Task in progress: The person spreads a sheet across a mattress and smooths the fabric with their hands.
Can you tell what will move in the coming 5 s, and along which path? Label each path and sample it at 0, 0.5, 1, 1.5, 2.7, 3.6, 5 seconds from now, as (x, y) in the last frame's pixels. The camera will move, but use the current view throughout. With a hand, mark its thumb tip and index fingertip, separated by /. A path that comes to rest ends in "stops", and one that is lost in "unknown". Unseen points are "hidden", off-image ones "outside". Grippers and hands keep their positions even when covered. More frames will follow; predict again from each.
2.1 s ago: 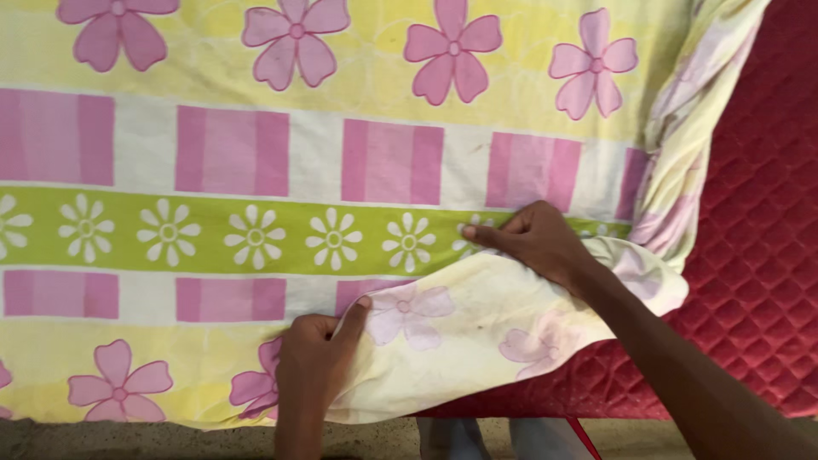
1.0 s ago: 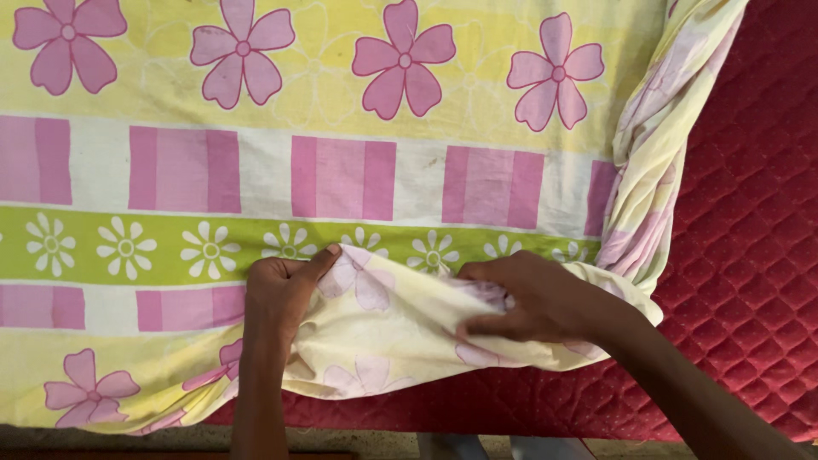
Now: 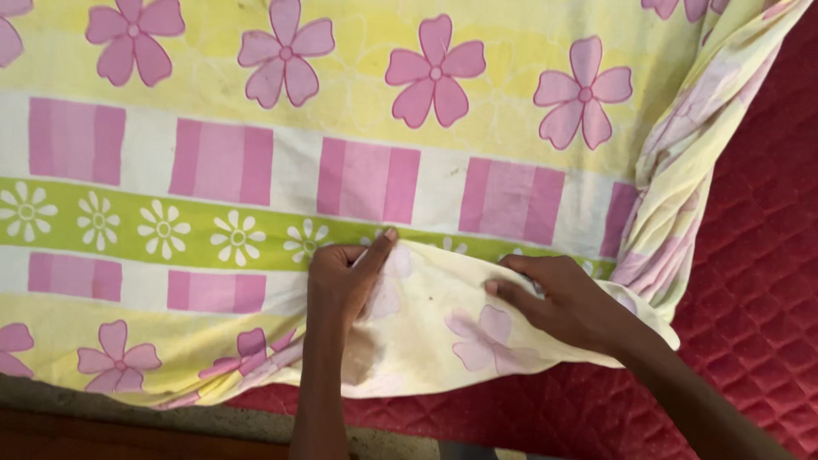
yellow bedsheet with pink flowers: (364, 204) (377, 190) (370, 192) (336, 187) (257, 186) (257, 170) (126, 183)
left hand: (390, 231)/(373, 283) (402, 248)/(397, 269) (396, 241)/(398, 263) (396, 242)/(386, 284) (259, 263)/(257, 287) (224, 279)/(230, 288) (219, 262)/(227, 264)
right hand: (483, 286)/(495, 284) (459, 260)/(469, 202) (430, 263)/(450, 229) (413, 226)/(418, 218) (257, 266)/(279, 282) (266, 221)/(330, 259) (240, 305)/(273, 276)

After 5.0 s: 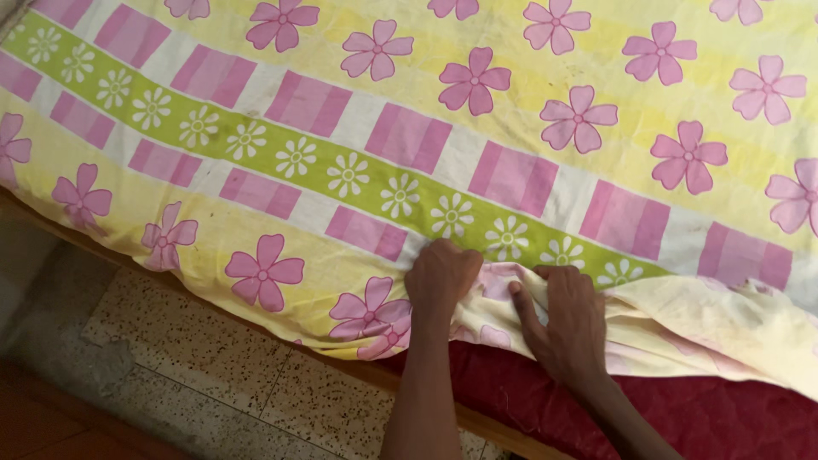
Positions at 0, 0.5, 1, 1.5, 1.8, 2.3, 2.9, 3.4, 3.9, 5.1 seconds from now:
yellow bedsheet with pink flowers: (435, 172) (427, 182) (465, 191) (481, 207) (442, 214) (416, 220) (418, 219) (417, 216) (410, 213) (409, 217)
left hand: (466, 255)/(452, 263) (464, 281)/(450, 294) (492, 297)/(450, 310) (495, 289)/(444, 310) (472, 329)/(439, 330) (379, 278)/(364, 305) (302, 350)/(293, 345) (329, 305)/(322, 291) (387, 296)/(374, 272) (446, 349)/(438, 316)
right hand: (512, 287)/(538, 271) (515, 290)/(541, 275) (516, 295)/(545, 279) (509, 303)/(517, 285) (518, 284)/(531, 287) stops

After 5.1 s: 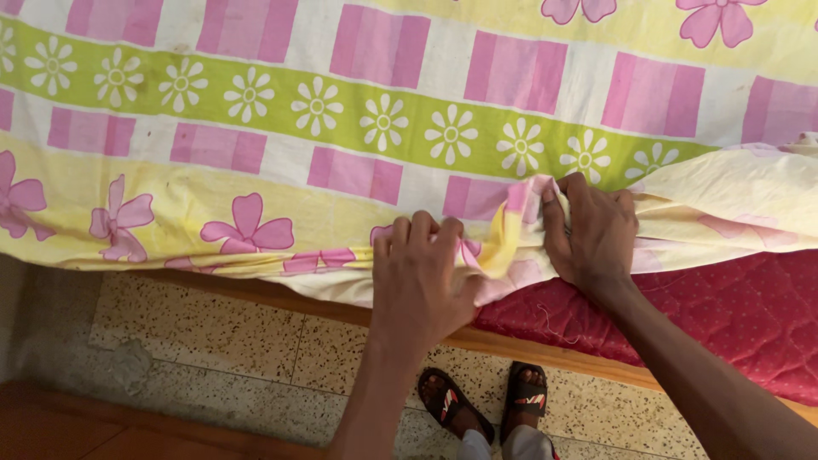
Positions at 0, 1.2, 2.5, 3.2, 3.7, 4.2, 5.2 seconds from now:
yellow bedsheet with pink flowers: (403, 141) (408, 117) (325, 128) (306, 111) (293, 101) (295, 91) (253, 61)
left hand: (473, 280)/(458, 246) (491, 173)/(439, 203) (397, 219)/(369, 234) (367, 249)/(315, 209) (305, 141)/(275, 153) (309, 156)/(258, 188) (298, 143)/(274, 172)
right hand: (548, 194)/(561, 197) (529, 188)/(535, 188) (475, 144)/(482, 150) (472, 144)/(481, 149) (478, 145)/(485, 150) (476, 150)/(485, 158) (370, 145)/(386, 142)

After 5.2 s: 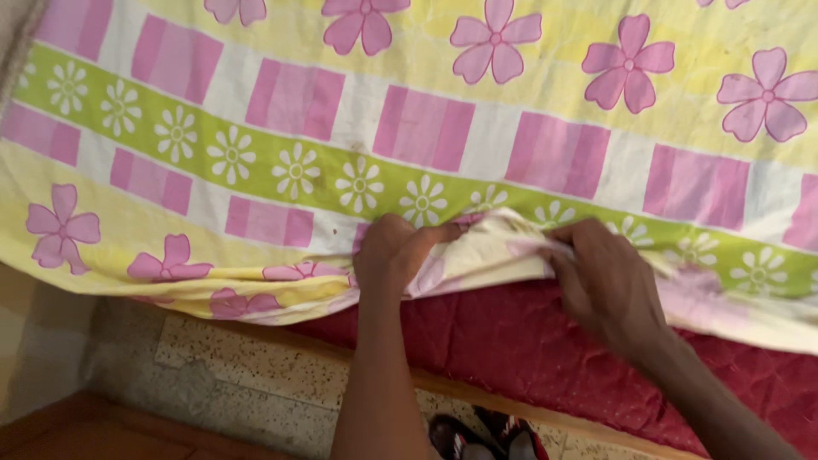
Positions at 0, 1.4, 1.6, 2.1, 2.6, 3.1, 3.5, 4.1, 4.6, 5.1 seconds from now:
yellow bedsheet with pink flowers: (422, 153) (360, 167) (366, 164) (352, 161) (359, 156) (351, 156) (349, 153) (337, 141) (325, 135) (310, 133)
left hand: (458, 234)/(425, 257) (439, 259)/(379, 241) (375, 257)/(347, 267) (358, 223)/(319, 229) (336, 223)/(309, 252) (328, 226)/(296, 212) (348, 202)/(308, 236) (350, 183)/(296, 204) (351, 186)/(301, 214) (346, 182)/(313, 212)
right hand: (545, 251)/(556, 245) (463, 209)/(495, 233) (457, 204)/(502, 229) (450, 195)/(503, 223) (453, 194)/(505, 223) (449, 197)/(504, 227) (457, 196)/(505, 226) (474, 182)/(480, 212) (401, 174)/(410, 196) (333, 173)/(354, 187)

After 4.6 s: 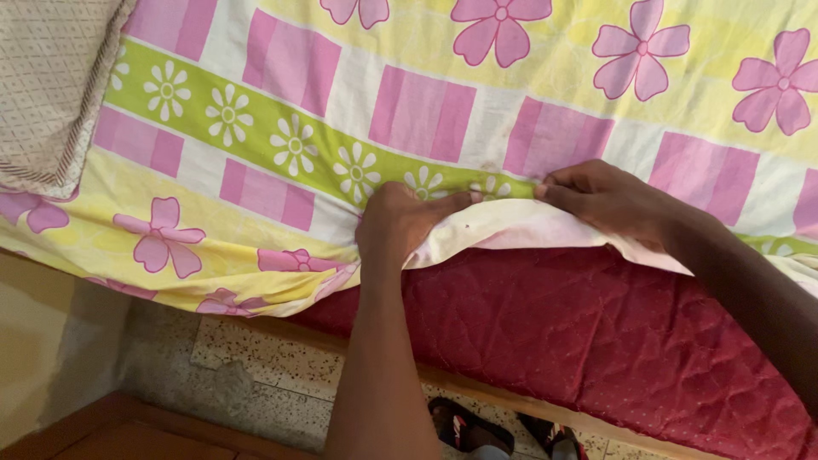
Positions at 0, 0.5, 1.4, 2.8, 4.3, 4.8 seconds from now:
yellow bedsheet with pink flowers: (447, 147) (435, 145) (416, 150) (411, 144) (349, 117) (356, 110)
left hand: (478, 203)/(418, 231) (472, 198)/(423, 227) (365, 281)/(333, 263) (289, 173)/(268, 225) (296, 164)/(281, 201) (297, 164)/(276, 206)
right hand: (531, 192)/(531, 213) (464, 190)/(484, 205) (470, 194)/(480, 202) (475, 192)/(485, 203) (361, 209)/(395, 182) (360, 154)/(381, 179)

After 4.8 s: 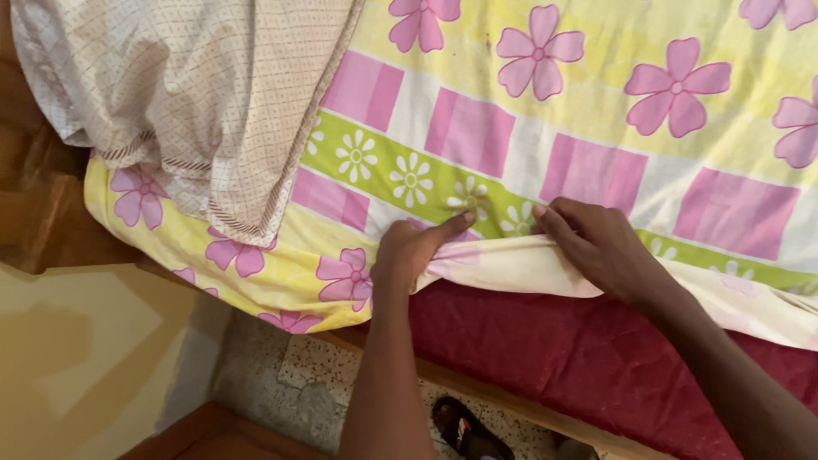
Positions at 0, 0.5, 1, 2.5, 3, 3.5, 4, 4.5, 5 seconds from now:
yellow bedsheet with pink flowers: (530, 172) (516, 174) (508, 177) (494, 160) (505, 160) (510, 152) (498, 165) (519, 139) (518, 133)
left hand: (469, 220)/(435, 253) (466, 217)/(430, 254) (428, 326)/(407, 285) (356, 194)/(342, 189) (365, 167)/(351, 187) (353, 171)/(349, 194) (347, 170)/(344, 191) stops
right hand: (540, 215)/(547, 235) (470, 225)/(484, 233) (485, 226)/(493, 232) (485, 224)/(491, 229) (487, 226)/(493, 233) (485, 224)/(492, 235) (462, 227)/(478, 246) (414, 181)/(435, 178) (389, 168)/(400, 163)

